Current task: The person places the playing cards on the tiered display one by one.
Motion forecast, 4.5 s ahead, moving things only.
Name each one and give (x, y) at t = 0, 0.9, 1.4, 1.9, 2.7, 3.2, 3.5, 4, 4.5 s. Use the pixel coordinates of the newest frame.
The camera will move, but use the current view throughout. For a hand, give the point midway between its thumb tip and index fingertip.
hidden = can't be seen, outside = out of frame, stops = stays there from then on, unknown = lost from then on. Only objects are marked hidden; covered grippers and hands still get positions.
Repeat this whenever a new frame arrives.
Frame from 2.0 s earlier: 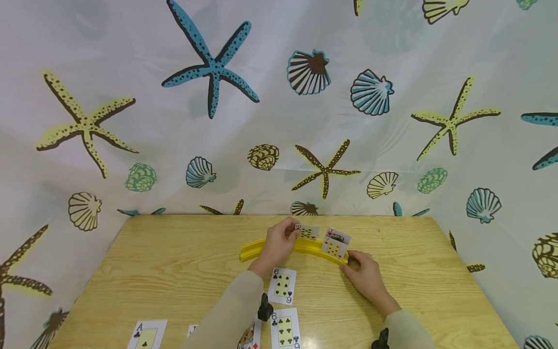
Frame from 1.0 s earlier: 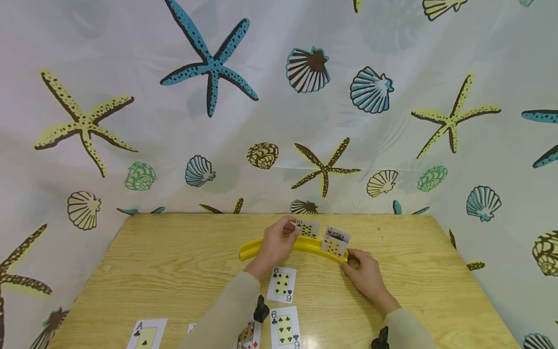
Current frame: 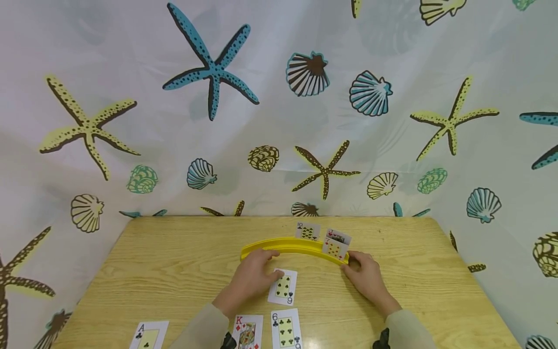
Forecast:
six of spades card: (282, 286) (283, 286) (282, 285) (282, 285) (283, 280) (287, 272) (288, 263) (292, 255) (297, 247)
left hand: (267, 254) (264, 267) (264, 268) (263, 269) (262, 257) (266, 252) (267, 247) (271, 240) (277, 234)

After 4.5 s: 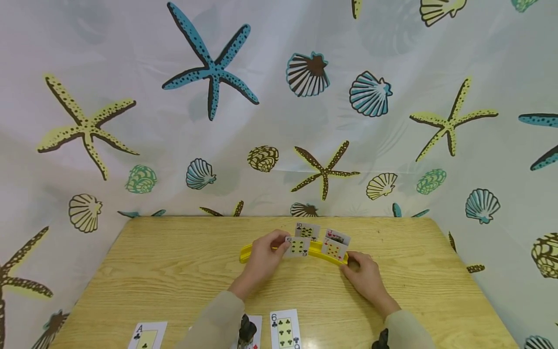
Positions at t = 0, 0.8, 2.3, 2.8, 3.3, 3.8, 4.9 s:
left hand: (276, 234) (281, 230) (283, 233) (284, 233) (284, 232) (281, 232) (243, 242)

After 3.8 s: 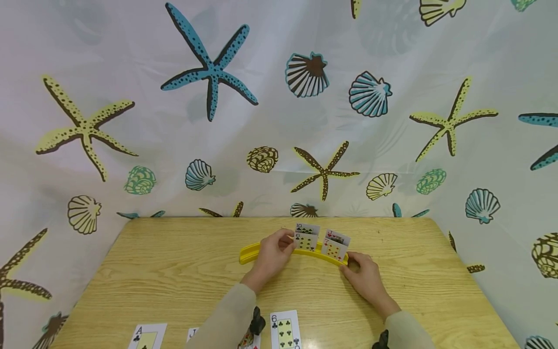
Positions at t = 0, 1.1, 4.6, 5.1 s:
ace of clubs card: (146, 342) (146, 342) (146, 338) (150, 328)
left hand: (281, 232) (242, 243) (146, 315) (144, 294)

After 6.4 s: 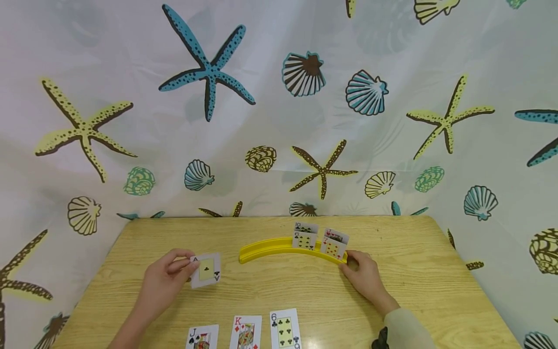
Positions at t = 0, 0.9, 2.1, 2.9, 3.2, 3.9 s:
ace of clubs card: (206, 269) (239, 242) (261, 233) (268, 231) (271, 231) (273, 232)
left hand: (193, 250) (222, 230) (243, 222) (250, 221) (253, 221) (255, 223)

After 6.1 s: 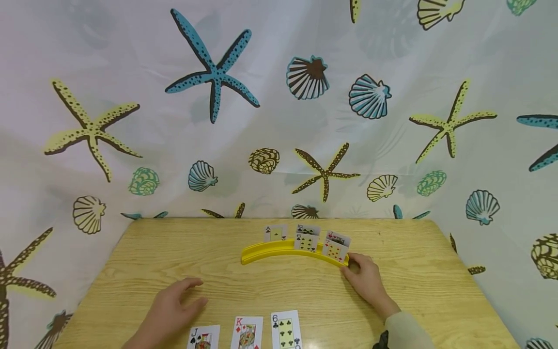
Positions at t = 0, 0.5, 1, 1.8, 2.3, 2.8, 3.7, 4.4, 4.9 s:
jack of spades card: (203, 343) (203, 343) (203, 343) (202, 338) (202, 338) (203, 340) (212, 314) (228, 289) (234, 282)
left hand: (200, 278) (193, 302) (191, 315) (193, 316) (193, 316) (192, 315) (198, 290) (210, 272) (217, 265)

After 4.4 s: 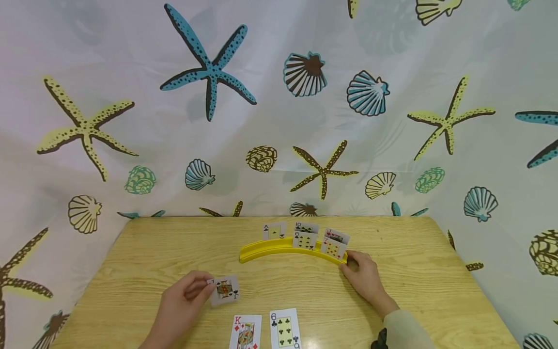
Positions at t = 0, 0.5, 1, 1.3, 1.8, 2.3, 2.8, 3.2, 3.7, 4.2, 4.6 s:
jack of spades card: (224, 290) (231, 282) (241, 269) (247, 264) (255, 254) (262, 246) (268, 242) (271, 241) stops
left hand: (208, 271) (214, 264) (223, 254) (230, 250) (238, 242) (244, 235) (249, 232) (253, 231) stops

